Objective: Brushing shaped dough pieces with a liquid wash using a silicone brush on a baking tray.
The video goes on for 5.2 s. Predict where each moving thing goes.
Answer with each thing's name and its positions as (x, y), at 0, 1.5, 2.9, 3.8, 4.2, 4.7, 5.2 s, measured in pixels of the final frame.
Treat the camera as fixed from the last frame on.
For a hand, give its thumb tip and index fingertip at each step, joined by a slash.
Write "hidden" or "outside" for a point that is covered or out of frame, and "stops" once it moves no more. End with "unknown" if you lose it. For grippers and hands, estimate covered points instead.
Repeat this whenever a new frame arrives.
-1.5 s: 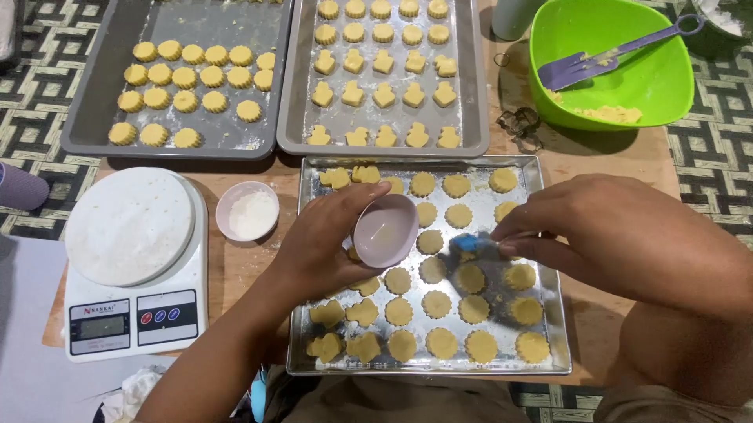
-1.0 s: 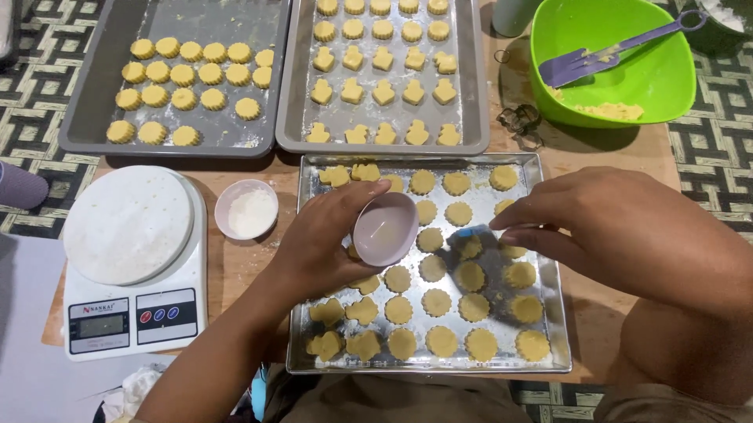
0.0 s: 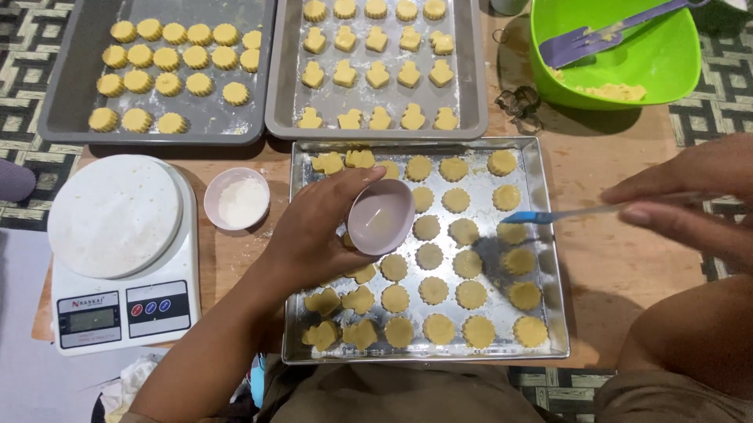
small pink bowl of liquid wash: (380, 217) (381, 215) (366, 205) (298, 167) (300, 273) (261, 264) (230, 257)
blue silicone brush with clear handle: (594, 210) (515, 200) (531, 126) outside outside (728, 121) (642, 80)
left hand: (381, 257)/(380, 171) (383, 252)/(382, 168) (382, 249)/(362, 155) (329, 191)/(249, 131) (318, 314)/(274, 218) unknown
right hand: (628, 217)/(601, 191) (541, 191)/(522, 184) (673, 153)/(635, 120) outside outside (701, 151)/(697, 145) (638, 95)/(632, 85)

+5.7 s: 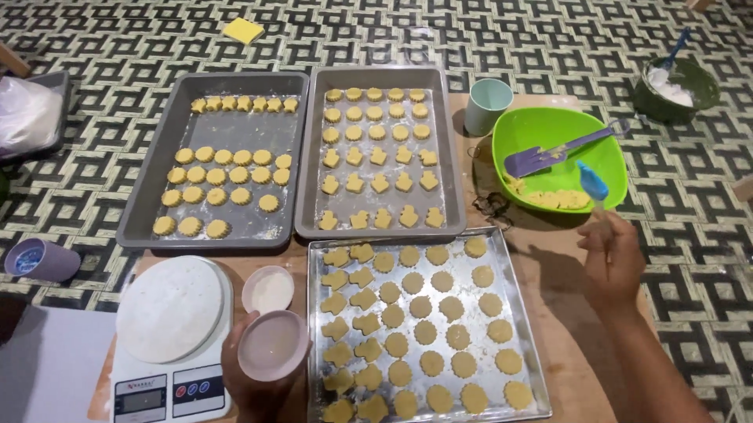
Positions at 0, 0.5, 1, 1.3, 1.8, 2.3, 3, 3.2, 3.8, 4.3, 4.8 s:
small pink bowl of liquid wash: (273, 345) (287, 356) (280, 340) (286, 339) (290, 337) (372, 315) (374, 294) (382, 298) (375, 292) (387, 303) (392, 306)
blue silicone brush with clear handle: (601, 213) (659, 258) (597, 260) (596, 267) (595, 262) (578, 219) (539, 241) (506, 271) (488, 298) (482, 305) (476, 297)
left hand: (306, 346)/(250, 318) (313, 372)/(275, 325) (313, 351)/(268, 310) (318, 354)/(262, 309) (320, 355)/(267, 308) (384, 356)/(358, 276) (388, 326)/(360, 261) (394, 332)/(371, 266) (392, 327)/(364, 260) (394, 337)/(382, 267) (396, 342)/(387, 272)
right hand: (598, 232)/(601, 215) (641, 290)/(650, 279) (602, 282)/(600, 274) (603, 288)/(600, 282) (601, 289)/(599, 281) (581, 251)/(589, 219) (563, 267)/(563, 247) (528, 307)/(527, 283) (521, 323)/(511, 303) (514, 327)/(503, 308) (494, 328)/(483, 313)

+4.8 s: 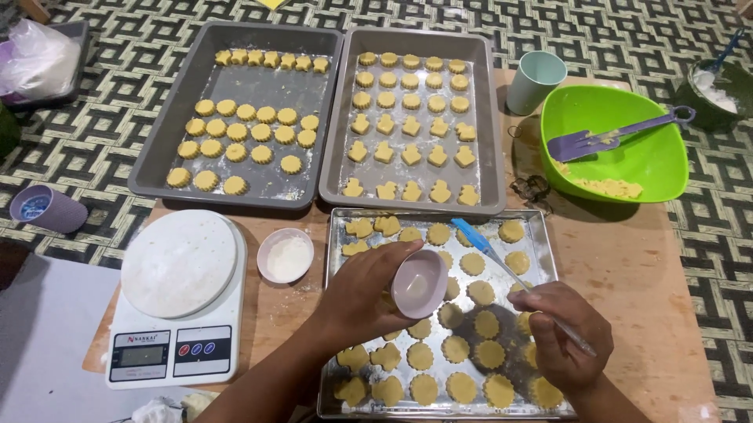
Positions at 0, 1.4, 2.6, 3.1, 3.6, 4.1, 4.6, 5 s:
blue silicone brush with clear handle: (518, 281) (519, 284) (539, 273) (537, 278) (530, 282) (512, 292) stops
right hand: (538, 315)/(524, 299) (528, 325)/(526, 303) (570, 325)/(555, 288) (563, 320)/(550, 292) (560, 317)/(545, 293) (542, 332)/(527, 306) (536, 336)/(522, 308) (536, 333)/(520, 308)

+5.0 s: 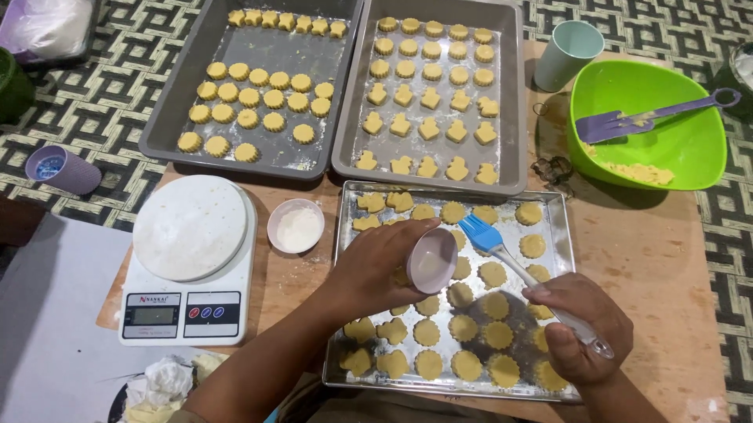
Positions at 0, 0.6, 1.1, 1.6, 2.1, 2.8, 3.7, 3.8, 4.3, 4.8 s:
small pink bowl of liquid wash: (432, 261) (403, 238) (392, 232) (380, 222) (375, 217) (337, 222) (333, 218) (333, 217) (333, 215) (341, 214)
blue silicone brush with clear handle: (528, 280) (535, 249) (580, 254) (575, 192) (527, 168) (614, 110) (637, 94) (656, 71) (627, 123) (555, 183)
light gray baking pan of dough shapes: (432, 88) (432, 88) (432, 88) (432, 84) (431, 89) (452, 56) (461, 50) (463, 41) (462, 57) (448, 83)
left hand: (425, 299)/(437, 224) (415, 275)/(394, 196) (411, 266)/(383, 192) (406, 252)/(365, 185) (404, 244)/(359, 179) (381, 246)/(310, 180) (379, 241)/(305, 178) (378, 241)/(303, 177) (380, 239)/(306, 177) (383, 238)/(319, 174)
right hand: (554, 321)/(538, 295) (566, 282)/(547, 263) (621, 235)/(585, 239) (488, 210)/(477, 190) (479, 197)/(465, 190) (531, 126)/(517, 104) (549, 105)/(530, 79) (566, 88)/(539, 62) (544, 134)/(524, 107) (500, 202)/(483, 179)

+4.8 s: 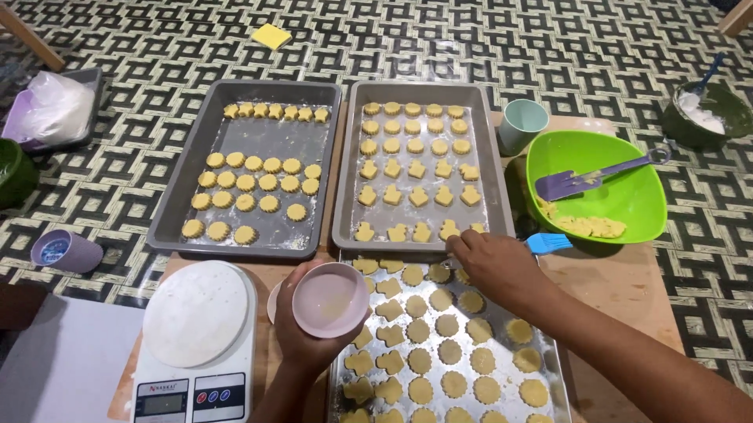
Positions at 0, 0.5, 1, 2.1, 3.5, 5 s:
small pink bowl of liquid wash: (329, 300) (368, 305) (403, 303) stops
blue silicone brush with clear handle: (520, 244) (549, 256) hidden (485, 352) (594, 242) (540, 231)
left hand: (369, 316)/(308, 266) (391, 336)/(347, 272) (411, 339)/(390, 271) (408, 331)/(384, 270) stops

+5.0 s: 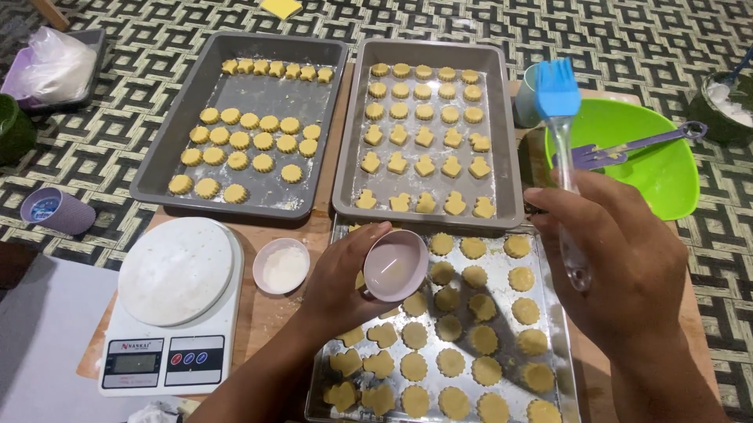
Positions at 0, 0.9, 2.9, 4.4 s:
blue silicone brush with clear handle: (566, 174) (480, 291) (545, 284) (519, 301)
right hand: (544, 210)/(535, 195) (494, 400)/(471, 302) (584, 366)/(571, 315) (538, 378)/(514, 326)

